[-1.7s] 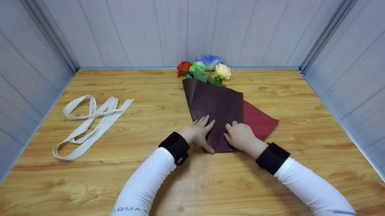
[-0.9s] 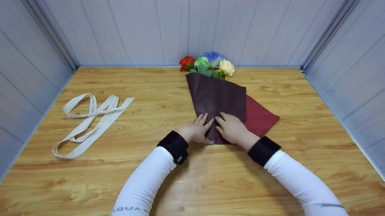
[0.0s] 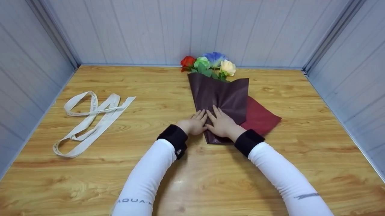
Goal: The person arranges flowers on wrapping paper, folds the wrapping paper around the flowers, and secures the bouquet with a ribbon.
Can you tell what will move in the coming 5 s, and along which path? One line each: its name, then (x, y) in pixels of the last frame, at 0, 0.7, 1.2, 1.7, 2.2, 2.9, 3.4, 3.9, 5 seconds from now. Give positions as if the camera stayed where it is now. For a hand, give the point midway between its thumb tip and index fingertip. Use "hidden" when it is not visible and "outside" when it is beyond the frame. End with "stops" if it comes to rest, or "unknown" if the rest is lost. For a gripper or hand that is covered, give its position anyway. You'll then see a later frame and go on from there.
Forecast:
flower bouquet in maroon wrapping paper: (221, 101) (220, 102) (220, 104) (218, 112) (218, 114) (218, 114) (218, 114) (219, 114) (218, 109)
left hand: (206, 119) (204, 118) (204, 121) (205, 131) (200, 121) (193, 102) (206, 105) (211, 104) (209, 131)
right hand: (205, 116) (205, 114) (205, 114) (205, 124) (204, 128) unknown

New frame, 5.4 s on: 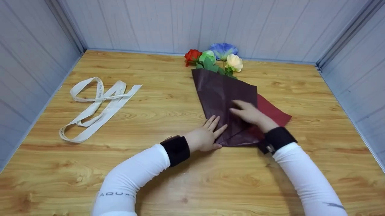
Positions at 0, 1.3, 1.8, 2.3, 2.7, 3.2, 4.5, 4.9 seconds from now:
flower bouquet in maroon wrapping paper: (227, 100) (225, 91) (220, 90) (217, 89) (217, 89) (215, 89) stops
left hand: (223, 134) (222, 127) (218, 129) (216, 131) (215, 131) (219, 121) (224, 122) (227, 123)
right hand: (231, 104) (259, 108) (242, 94) (218, 96) (213, 98) (214, 99) (218, 99) (217, 93)

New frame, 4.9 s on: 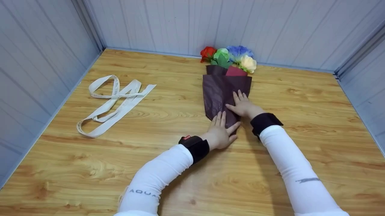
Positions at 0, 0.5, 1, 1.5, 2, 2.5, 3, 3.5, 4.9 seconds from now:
right hand: (229, 97) (226, 93) (226, 91) (227, 91) (229, 89) (228, 91) (229, 95) (234, 89) (216, 95)

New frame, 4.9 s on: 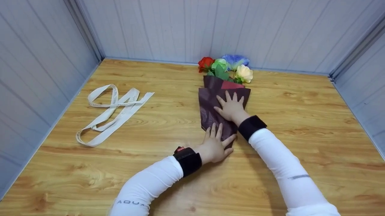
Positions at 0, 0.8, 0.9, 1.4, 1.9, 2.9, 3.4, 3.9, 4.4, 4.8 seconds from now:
flower bouquet in maroon wrapping paper: (223, 102) (224, 102) (224, 101) (226, 94) (230, 93) (241, 98) (253, 104) (262, 105) stops
left hand: (233, 141) (215, 134) (214, 132) (216, 123) (223, 122) (237, 129) (251, 136) (262, 136) (263, 135) (259, 135)
right hand: (214, 101) (218, 132) (219, 132) (221, 126) (219, 110) (232, 117) (244, 122) (259, 127) (261, 118) (257, 118)

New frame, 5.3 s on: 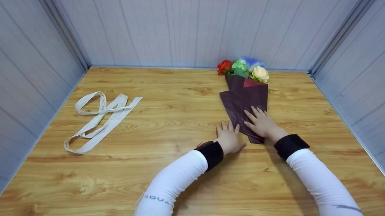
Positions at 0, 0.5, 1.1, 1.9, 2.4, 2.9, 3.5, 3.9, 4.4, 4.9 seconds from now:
white printed ribbon: (106, 119) (106, 119) (106, 119) (106, 119) (106, 119) (106, 120) (117, 124) (136, 124) (147, 126) (157, 129)
left hand: (241, 132) (214, 124) unknown
right hand: (243, 116) (242, 110) (243, 108) (237, 119) (237, 119) (241, 111) (225, 114) (204, 132) (204, 134) (218, 133)

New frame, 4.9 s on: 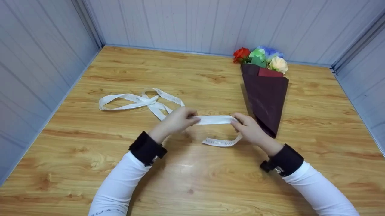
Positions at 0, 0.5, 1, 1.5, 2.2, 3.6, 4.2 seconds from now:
white printed ribbon: (168, 113) (180, 120) (198, 124) (198, 122) (200, 122) (200, 121) (199, 134)
left hand: (198, 121) (221, 130) (190, 123) (160, 118) (158, 119) (151, 114) (146, 127)
right hand: (229, 123) (222, 131) (251, 130) (267, 131) (273, 124) (281, 126) (280, 135)

